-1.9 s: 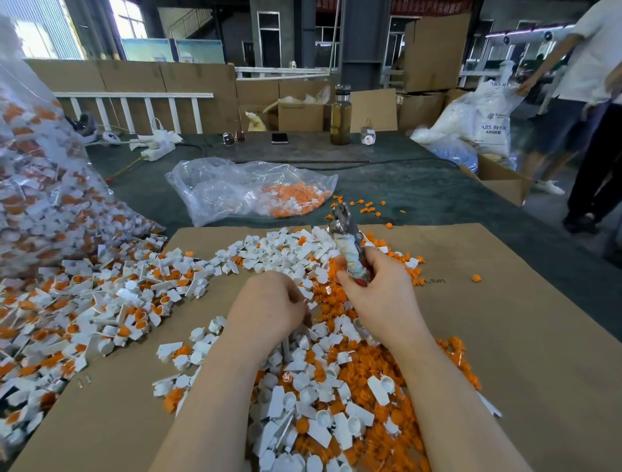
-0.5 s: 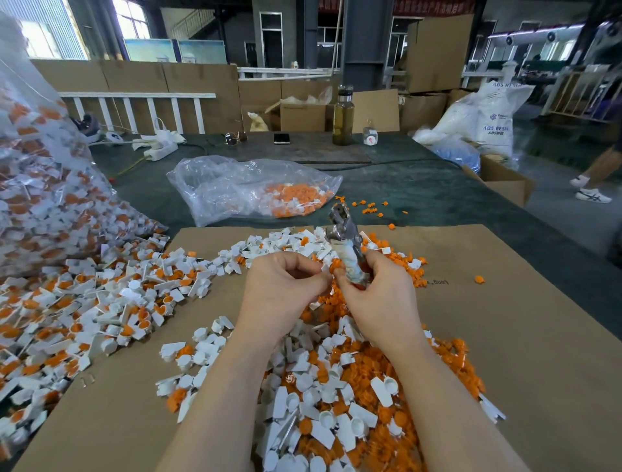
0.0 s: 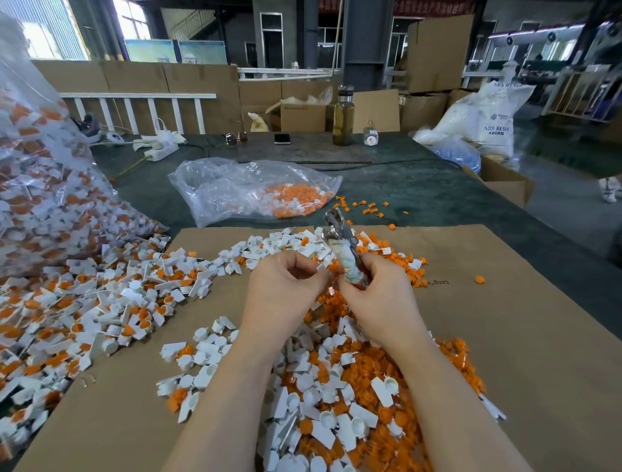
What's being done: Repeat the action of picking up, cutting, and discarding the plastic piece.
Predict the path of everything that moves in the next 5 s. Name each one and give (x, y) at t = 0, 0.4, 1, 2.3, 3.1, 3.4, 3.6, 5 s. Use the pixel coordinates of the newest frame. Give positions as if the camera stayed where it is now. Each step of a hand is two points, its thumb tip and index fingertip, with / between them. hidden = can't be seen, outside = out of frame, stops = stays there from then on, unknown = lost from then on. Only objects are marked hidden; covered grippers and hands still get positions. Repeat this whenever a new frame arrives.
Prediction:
metal pliers with taped handle: (345, 248) (349, 244) (336, 262) (346, 258) (359, 253) (354, 255) (351, 255) (352, 247)
small white and orange plastic piece: (325, 269) (318, 260) (300, 252) (196, 245) hidden hidden hidden hidden
left hand: (331, 266)/(324, 274) (320, 262)/(314, 267) (302, 255)/(300, 257) (195, 248)/(204, 242) (320, 304)/(315, 299) (312, 307)/(315, 308) (318, 281)/(326, 281) (303, 294)/(296, 287)
right hand: (336, 275)/(341, 277) (337, 265)/(339, 267) (328, 294)/(333, 286) (344, 285)/(342, 284) (357, 282)/(362, 287) (354, 284)/(359, 287) (342, 277)/(347, 278) (335, 270)/(345, 264)

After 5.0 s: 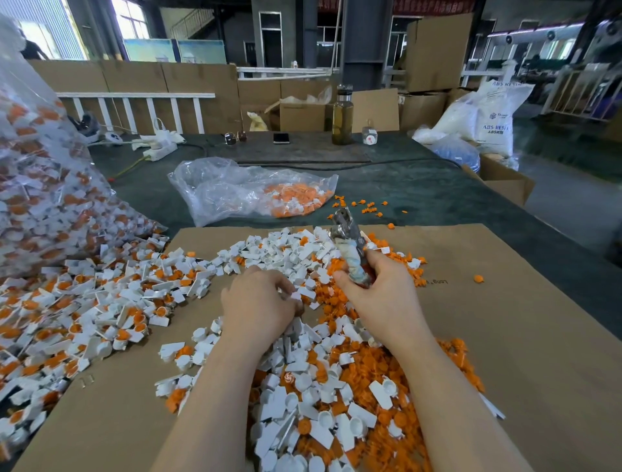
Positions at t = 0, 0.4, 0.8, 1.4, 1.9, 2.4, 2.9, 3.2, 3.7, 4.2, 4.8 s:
metal pliers with taped handle: (351, 246) (351, 245) (350, 245) (356, 243) (354, 244) (351, 244) (349, 245) (342, 252) (331, 268) (330, 269) (347, 257)
small white and orange plastic piece: hidden (322, 276) (327, 267) (322, 261) (332, 263) (329, 262) (317, 256) (307, 250) (300, 245) (301, 247) hidden
left hand: (302, 294)/(295, 287) (317, 271)/(316, 262) (328, 263)/(327, 265) (325, 262)/(317, 262) (336, 263)/(335, 266) (331, 260)/(328, 264) (319, 256)/(312, 258) (309, 251)/(305, 252) (303, 248)/(303, 248) (303, 248)/(303, 249) (167, 272)/(172, 260)
right hand: (333, 270)/(344, 264) (332, 267)/(338, 261) (331, 268)/(342, 264) (337, 262)/(348, 265) (336, 264)/(351, 271) (338, 268)/(341, 267) (339, 272)/(336, 266) (331, 283)/(332, 274) (326, 299)/(324, 294) (331, 297)/(329, 300) (345, 283)/(345, 285)

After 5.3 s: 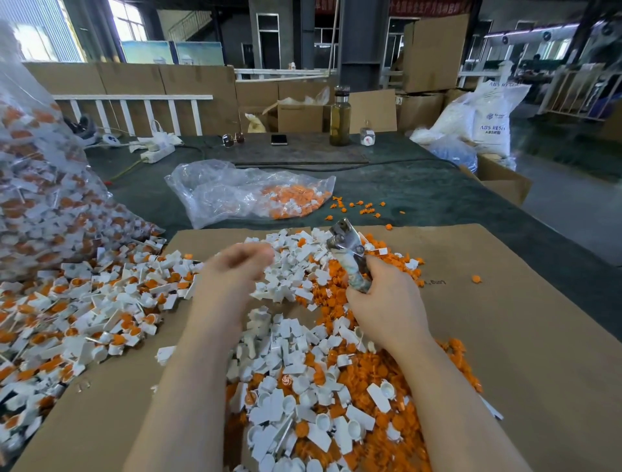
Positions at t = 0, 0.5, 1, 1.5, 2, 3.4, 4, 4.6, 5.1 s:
metal pliers with taped handle: (350, 256) (344, 259) (350, 254) (347, 251) (351, 249) (353, 246) (346, 249) (333, 265) (328, 270)
small white and orange plastic piece: hidden hidden hidden hidden hidden (328, 266) (325, 267) (299, 249) (296, 249)
left hand: (272, 250)/(270, 247) (326, 316)/(325, 308) (317, 275)/(321, 276) (310, 267)/(317, 260) (283, 293)/(291, 286) (335, 268)/(335, 268) (330, 264)/(325, 266) (301, 252)/(299, 248) (304, 253)/(300, 249)
right hand: (350, 283)/(356, 289) (346, 285)/(348, 285) (341, 275)/(344, 275) (329, 271)/(337, 269) (334, 268)/(344, 272) (335, 268)/(347, 273) (334, 274)/(337, 272) (324, 300)/(326, 291) (327, 301)/(324, 299)

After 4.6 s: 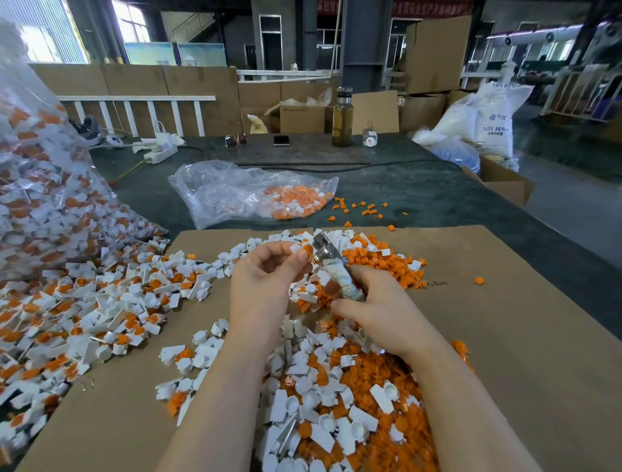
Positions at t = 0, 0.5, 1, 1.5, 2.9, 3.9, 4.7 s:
metal pliers with taped handle: (335, 266) (330, 271) (329, 272) (360, 254) (359, 255) (354, 251) (354, 250)
left hand: (304, 253)/(302, 249) (307, 254)/(303, 250) (304, 254)/(301, 250) (174, 271)/(179, 264) (325, 312)/(338, 309) (310, 294)/(320, 277) (321, 260)/(318, 257)
right hand: (326, 301)/(329, 292) (330, 302)/(327, 300) (332, 302)/(331, 304) (355, 278)/(361, 286) (357, 281)/(366, 288) (337, 273)/(348, 270) (340, 272)/(348, 269)

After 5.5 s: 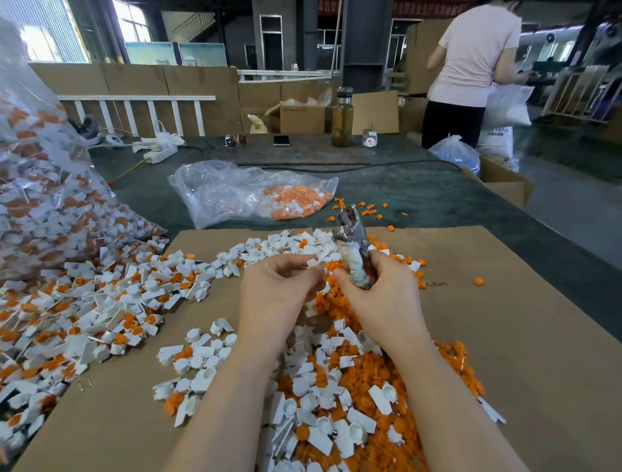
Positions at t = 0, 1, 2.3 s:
metal pliers with taped handle: (352, 247) (355, 246) (333, 270)
small white and orange plastic piece: (314, 264) (333, 269) (303, 248)
left hand: (321, 266)/(314, 259) (336, 273)/(342, 269) (307, 253)/(303, 250)
right hand: (333, 268)/(346, 269) (338, 271)/(348, 273) (329, 307)/(322, 294)

